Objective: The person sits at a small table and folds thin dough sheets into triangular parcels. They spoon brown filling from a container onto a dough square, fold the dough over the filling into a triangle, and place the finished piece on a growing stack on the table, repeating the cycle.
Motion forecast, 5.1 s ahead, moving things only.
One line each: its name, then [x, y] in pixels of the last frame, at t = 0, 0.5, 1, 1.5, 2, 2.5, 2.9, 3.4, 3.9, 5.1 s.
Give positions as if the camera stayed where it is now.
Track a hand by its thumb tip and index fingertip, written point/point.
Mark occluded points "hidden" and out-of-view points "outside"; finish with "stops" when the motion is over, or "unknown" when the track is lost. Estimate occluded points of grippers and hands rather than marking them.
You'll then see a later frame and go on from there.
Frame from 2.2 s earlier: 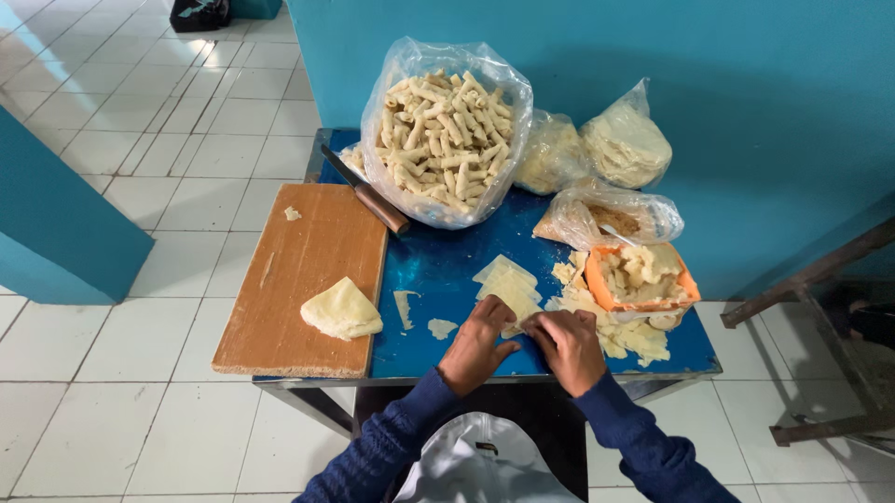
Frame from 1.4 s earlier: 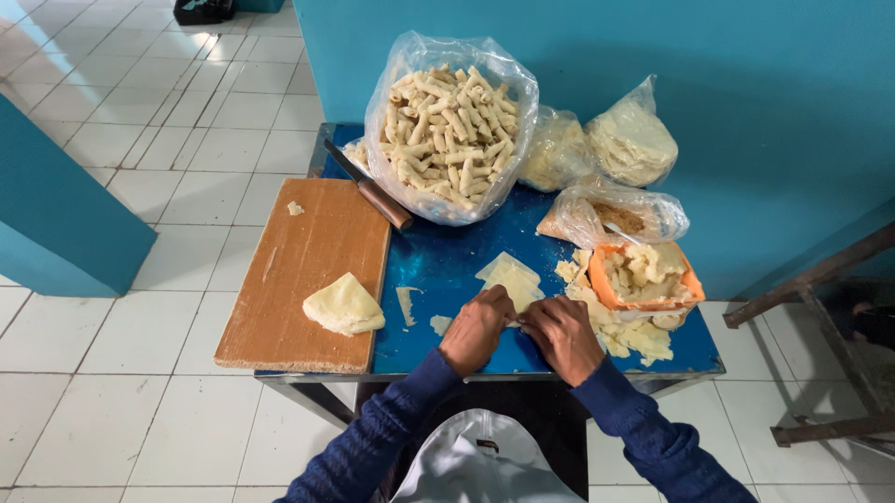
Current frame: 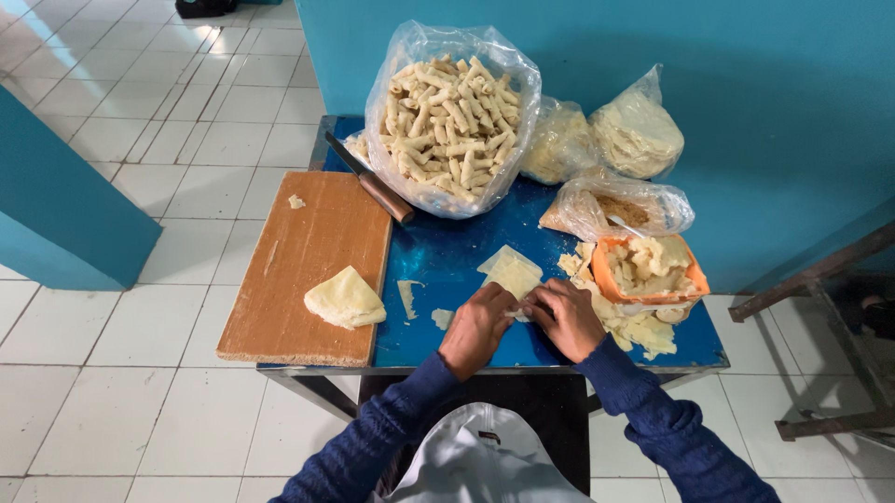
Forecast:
thin dough wrapper: [517, 289] [516, 289] [515, 290] [519, 289] [518, 287] [514, 290] [516, 278] [537, 266] hidden hidden
torn dough scrap: [442, 319] [442, 319] [442, 319] [442, 319] [442, 319] [442, 319] [442, 319] [442, 319] [442, 319] [504, 297]
left hand: [509, 322]/[514, 308] [508, 320]/[513, 306] [502, 319]/[507, 308] [512, 310]/[509, 307] [510, 312]/[512, 302] [501, 337]/[506, 309] [513, 345]/[515, 311] [512, 344]/[515, 313] [481, 352]/[499, 329] [503, 310]/[494, 291]
right hand: [525, 309]/[530, 304] [525, 308]/[530, 303] [523, 309]/[527, 307] [523, 316]/[532, 306] [523, 309]/[524, 300] [542, 309]/[516, 281] [516, 287]/[504, 249] [544, 261]/[531, 240] [574, 111]/[554, 95] [643, 204]/[635, 208]

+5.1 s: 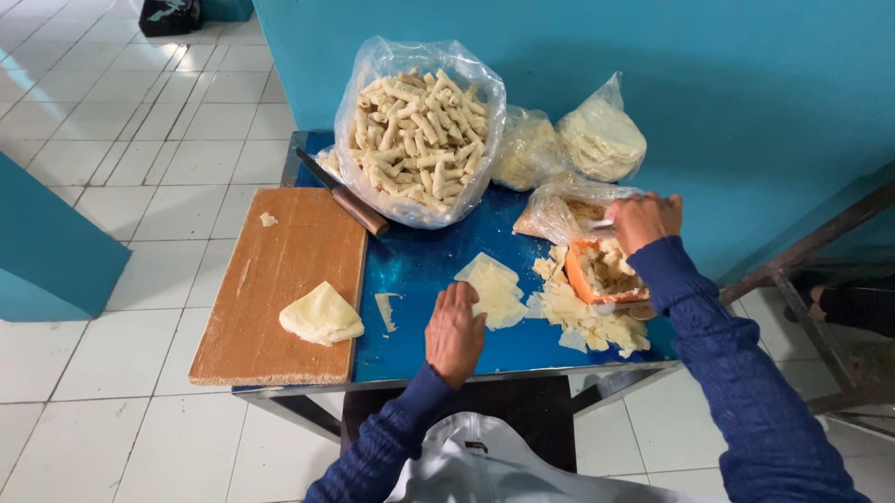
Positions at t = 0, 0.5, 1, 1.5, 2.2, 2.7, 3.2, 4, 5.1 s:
white plastic spoon: [603, 224] [609, 218] [529, 288] [523, 310] [538, 266] [612, 228] stops
left hand: [481, 317]/[472, 299] [468, 320]/[460, 313] [474, 321]/[464, 312] [479, 320]/[469, 307] [482, 316]/[474, 303] [490, 318]/[483, 303] [485, 330]/[483, 301] [495, 334]/[491, 305] [489, 309]/[488, 303]
right hand: [610, 207]/[603, 211] [635, 204]/[617, 201] [562, 280]/[550, 278] [552, 309]/[534, 298] [587, 271]/[570, 267] [550, 278]/[543, 273] [521, 311]/[527, 307] [513, 304]/[514, 304] [498, 302]/[499, 297]

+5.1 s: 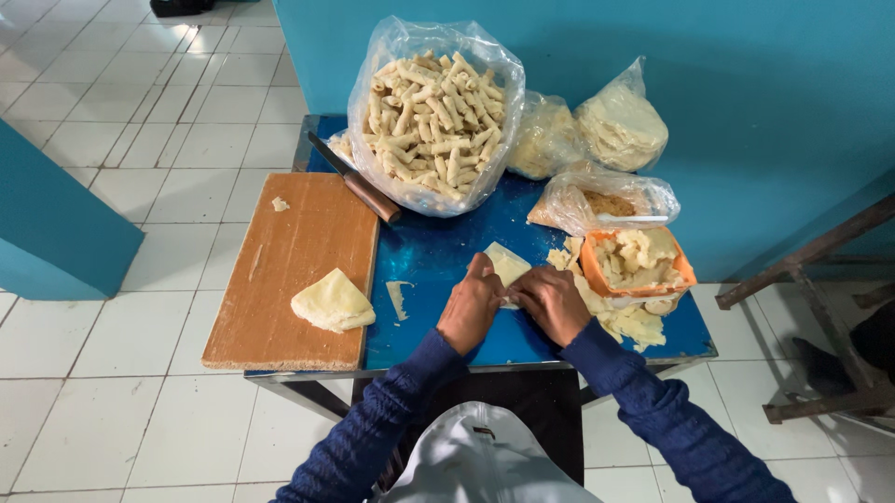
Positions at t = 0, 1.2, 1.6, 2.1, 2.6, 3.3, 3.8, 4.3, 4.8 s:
thin dough wrapper: [508, 282] [502, 283] [498, 270] [483, 123] hidden hidden hidden hidden hidden
torn dough scrap: hidden hidden hidden [552, 298] [552, 298] [552, 300] [521, 318] [525, 302] [529, 312]
left hand: [502, 300]/[501, 294] [474, 338]/[493, 306] [479, 333]/[495, 309] [488, 336]/[501, 312] [498, 338]/[506, 314] [544, 313]/[538, 301] [497, 314]/[496, 313] [486, 289]/[479, 274] [512, 340]/[515, 301]
right hand: [511, 293]/[512, 288] [523, 293]/[494, 262] [497, 279]/[477, 246] [509, 123]/[502, 98] [584, 276]/[576, 271] [574, 295]/[566, 297] [530, 335]/[528, 313] [541, 315]/[524, 299] [532, 325]/[531, 317]

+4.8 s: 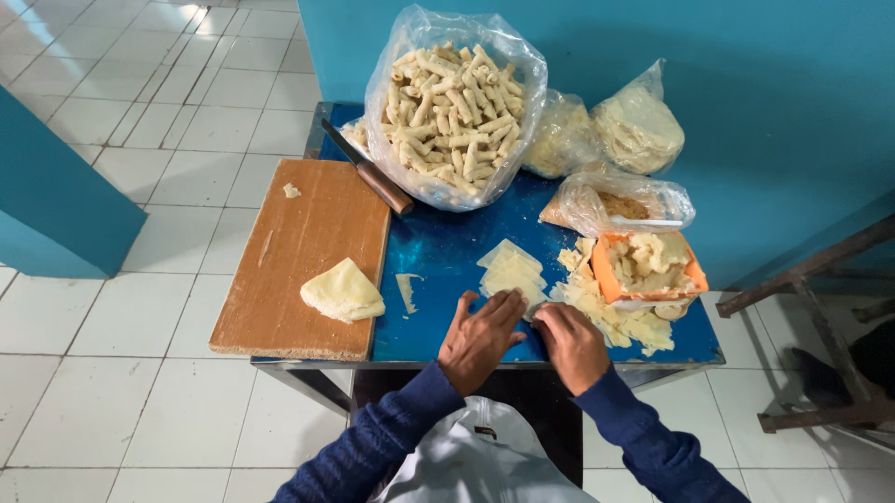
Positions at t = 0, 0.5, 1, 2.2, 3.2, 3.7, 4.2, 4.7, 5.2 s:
white plastic spoon: [647, 222] [647, 222] [647, 222] hidden [608, 241] [540, 281] [535, 290] [648, 206] [654, 207]
torn dough scrap: [538, 310] [593, 314] [572, 331] stops
left hand: [521, 338]/[526, 299] [529, 343]/[528, 299] [537, 340]/[536, 301] [492, 303]/[477, 282] [494, 297]/[480, 288] [496, 295]/[489, 288] [489, 292]/[482, 285] [492, 288]/[489, 284] [492, 290]/[492, 278]
right hand: [541, 324]/[540, 315] [601, 315]/[595, 301] [606, 306]/[585, 296] [658, 198]/[653, 204] [624, 241]/[611, 238] [562, 274]/[561, 277] [566, 293]/[563, 289] [681, 210]/[681, 226] [579, 268]/[570, 266]

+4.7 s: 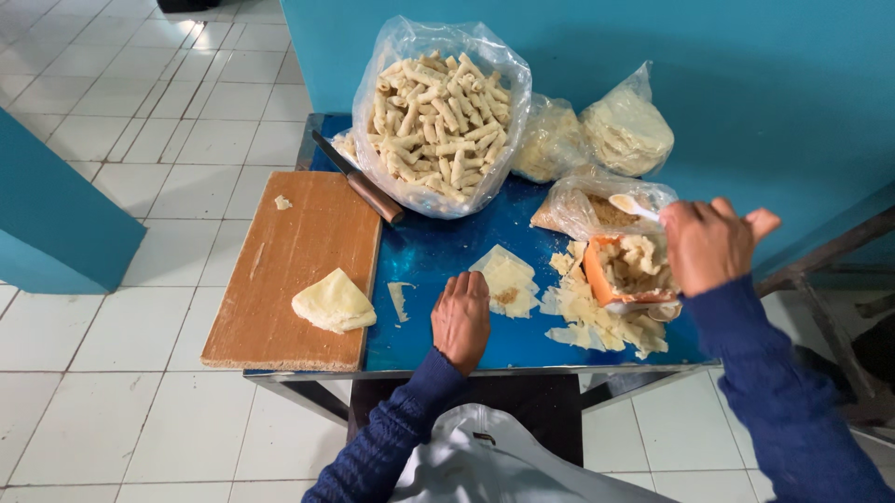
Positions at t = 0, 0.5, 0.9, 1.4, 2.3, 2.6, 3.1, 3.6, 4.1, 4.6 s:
thin dough wrapper: [509, 284] [509, 285] [508, 284] [510, 282] [509, 281] [510, 279] [507, 279] [501, 279] [505, 268] [484, 100]
left hand: [484, 294]/[480, 290] [483, 297]/[483, 285] [484, 298]/[482, 285] [501, 310]/[495, 285] [500, 292]/[503, 288] [505, 289]/[503, 285] [507, 280]/[504, 276] [483, 306]/[492, 288] [492, 314]/[494, 292] [489, 315]/[492, 292]
right hand: [669, 211]/[671, 227] [570, 272]/[561, 271] [537, 297]/[542, 295] [531, 310]/[523, 299] [514, 298]/[515, 291] [510, 298]/[516, 289] [509, 293]/[514, 282] [529, 292]/[509, 268] [504, 273]/[491, 230] [530, 102]/[525, 73]

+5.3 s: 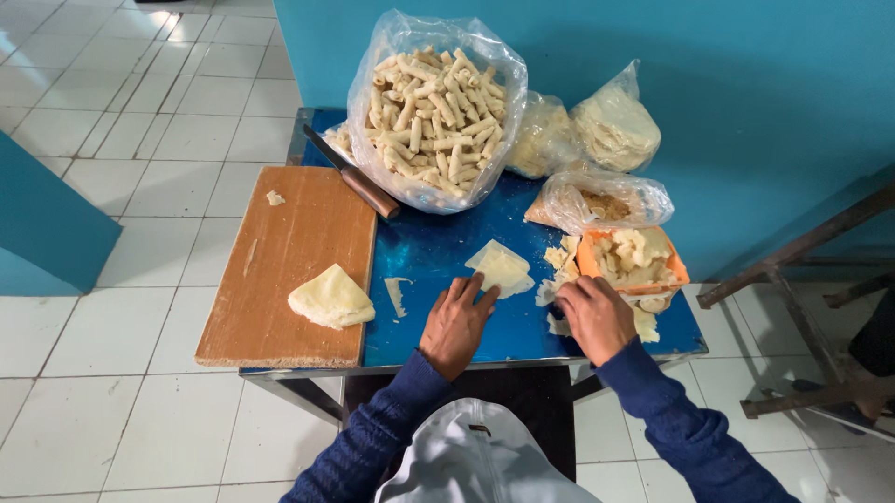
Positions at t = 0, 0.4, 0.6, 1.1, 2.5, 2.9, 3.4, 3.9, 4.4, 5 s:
white plastic spoon: [632, 204] [632, 204] [632, 204] [632, 204] [632, 204] [618, 208] [601, 214] [623, 204] [629, 217] [614, 211]
torn dough scrap: [548, 292] [568, 271] [566, 261] [510, 292] stops
left hand: [489, 309]/[496, 285] [485, 308]/[489, 289] [471, 294]/[474, 284] [482, 304]/[496, 277] [525, 329]/[520, 287] [523, 329]/[522, 287] [482, 299]/[475, 265] [482, 287]/[467, 278] [482, 287]/[474, 273] [481, 280]/[474, 275]
right hand: [564, 302]/[564, 300] [577, 267]/[583, 269] [583, 250]/[587, 251] [532, 288]/[514, 282] [608, 308]/[584, 283] [610, 199]/[607, 200] [592, 223]/[589, 207] [643, 200]/[642, 197] [642, 216]/[642, 210] [632, 206]/[629, 201]

